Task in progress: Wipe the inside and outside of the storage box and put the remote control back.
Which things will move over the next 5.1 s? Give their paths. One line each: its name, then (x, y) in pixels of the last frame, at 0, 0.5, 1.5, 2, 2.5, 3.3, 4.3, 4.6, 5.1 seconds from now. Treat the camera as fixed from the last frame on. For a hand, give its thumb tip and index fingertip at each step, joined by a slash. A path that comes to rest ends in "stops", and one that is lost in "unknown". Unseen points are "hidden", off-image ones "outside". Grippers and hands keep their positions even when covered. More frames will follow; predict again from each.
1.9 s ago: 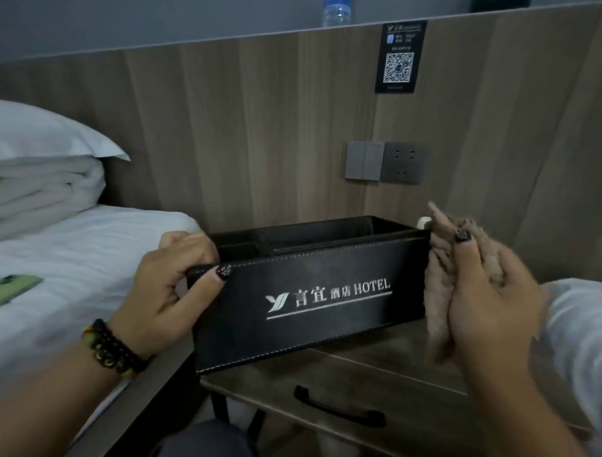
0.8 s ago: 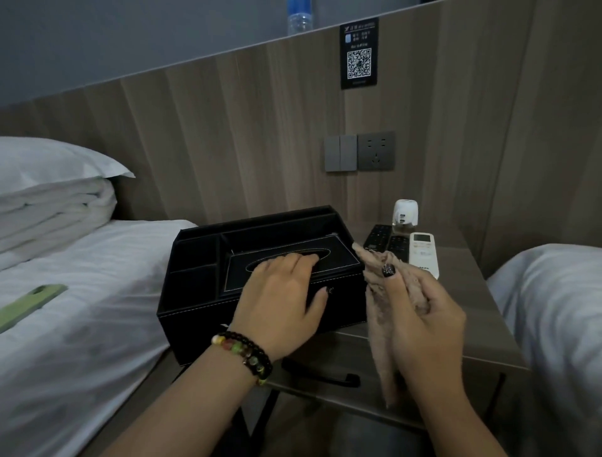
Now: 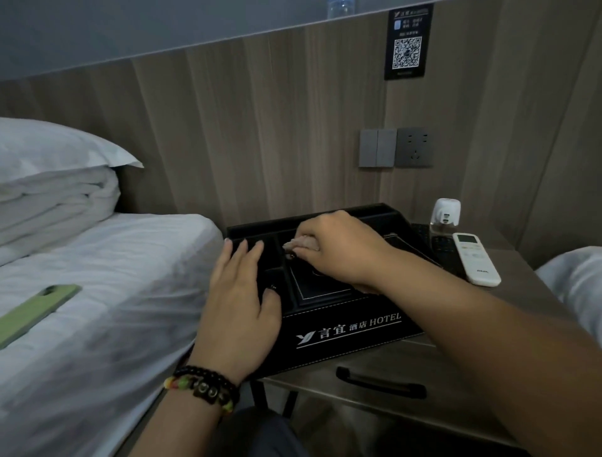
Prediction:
black leather storage box: (329, 287) (336, 282) (330, 284) (331, 284) (344, 281) (355, 272) (291, 220) (309, 231) (338, 220)
beige cleaning cloth: (310, 247) (313, 302) (321, 252) (406, 249) (489, 286) (484, 318) (330, 109) (182, 152) (375, 76)
left hand: (270, 285)/(260, 233) (265, 297)/(261, 244) (266, 296)/(272, 249) (264, 302)/(271, 258) (309, 277)/(293, 254) (404, 251)/(365, 268) (205, 170)/(233, 184) (224, 165)/(248, 173) (273, 171)/(284, 192)
right hand: (293, 248)/(297, 248) (299, 305)/(287, 290) (306, 239)/(313, 237) (373, 225)/(375, 231) (486, 252)/(486, 234) (477, 287)/(468, 263) (306, 60)/(307, 66) (183, 137)/(194, 138) (367, 61)/(372, 67)

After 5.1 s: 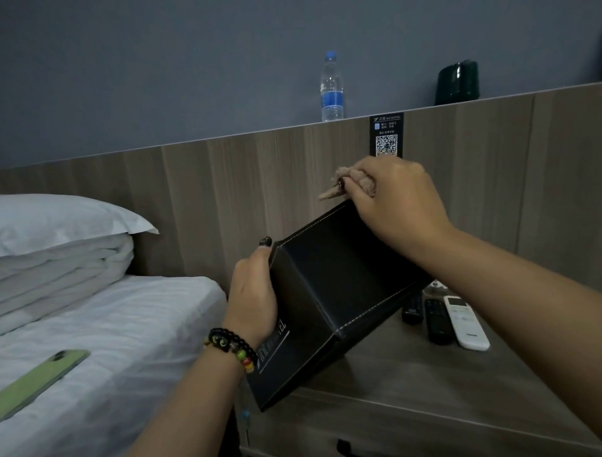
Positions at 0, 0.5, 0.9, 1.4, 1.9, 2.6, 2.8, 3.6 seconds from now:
black leather storage box: (329, 292) (341, 296) (327, 290) (333, 285) (356, 322) (333, 368) (343, 369) (320, 356)
beige cleaning cloth: (353, 184) (347, 269) (365, 254) (417, 238) (469, 320) (427, 399) (429, 400) (374, 426)
left hand: (276, 252)/(285, 270) (298, 246)/(308, 266) (277, 242)/(300, 262) (271, 242)/(299, 282) (315, 315)/(294, 318) (298, 330)/(309, 337) (390, 334)/(385, 336) (280, 327)/(304, 340)
right hand: (346, 176)/(350, 177) (349, 260)/(331, 240) (361, 244)/(347, 227) (405, 204)/(399, 201) (461, 276)/(435, 269) (432, 364)/(416, 354) (434, 363)/(415, 356) (382, 384)/(367, 376)

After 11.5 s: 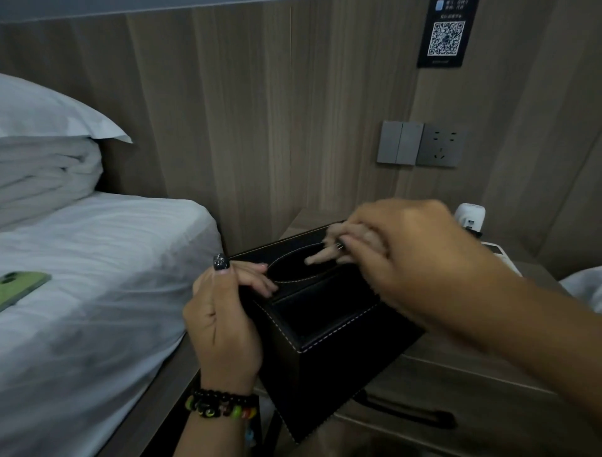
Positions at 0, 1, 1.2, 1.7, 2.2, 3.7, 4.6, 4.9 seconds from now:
black leather storage box: (320, 320) (331, 314) (345, 302) (346, 285) (334, 283) (351, 294) (371, 294) (363, 315)
beige cleaning cloth: (353, 240) (364, 237) (456, 227) (421, 198) (325, 206) (377, 212) (310, 342) (469, 240)
left hand: (216, 261)/(266, 288) (228, 268)/(268, 299) (234, 264)/(272, 292) (262, 264)/(284, 286) (261, 263)/(281, 289) (244, 266)/(276, 293) (242, 292)/(272, 318) (245, 287)/(281, 305)
right hand: (341, 235)/(340, 242) (358, 230)/(347, 231) (431, 192)/(435, 203) (386, 159)/(406, 175) (317, 197)/(325, 200) (371, 216)/(384, 215) (331, 331)/(304, 305) (461, 225)/(457, 196)

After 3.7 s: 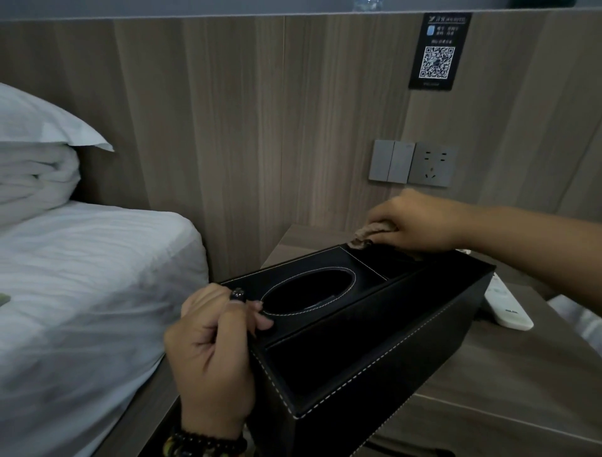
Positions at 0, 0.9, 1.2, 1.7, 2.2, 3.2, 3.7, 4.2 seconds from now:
black leather storage box: (353, 330) (373, 329) (365, 353) (419, 386) (448, 306) (252, 245) (294, 272) (381, 296)
beige cleaning cloth: (373, 234) (312, 400) (475, 270) (505, 341) outside (347, 167) (300, 137) (452, 190)
left hand: (233, 296)/(269, 330) (231, 327)/(265, 360) (234, 323)/(275, 343) (310, 338)/(313, 367) (412, 107)/(401, 236) (148, 75)/(170, 155) (194, 125)/(232, 182) (290, 127)/(283, 248)
right hand: (368, 237)/(380, 236) (336, 384)/(305, 353) (465, 253)/(462, 223) (523, 312)/(526, 289) outside (374, 139)/(373, 111) (272, 72)/(263, 86) (451, 119)/(435, 101)

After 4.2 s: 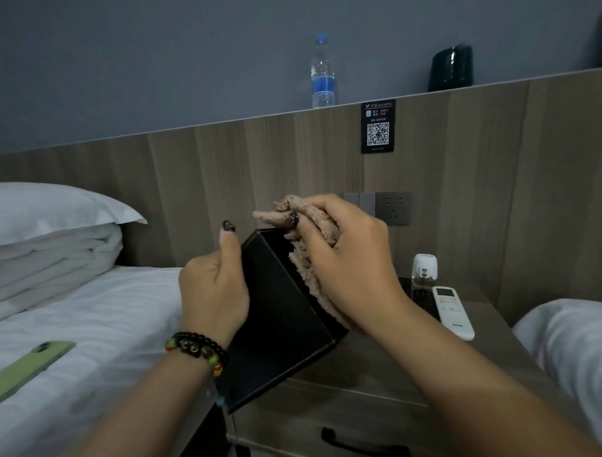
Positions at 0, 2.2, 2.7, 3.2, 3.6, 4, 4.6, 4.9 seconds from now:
black leather storage box: (287, 311) hidden hidden hidden (353, 356) (320, 329) (311, 319) (297, 304)
beige cleaning cloth: (310, 250) hidden hidden (520, 391) stops

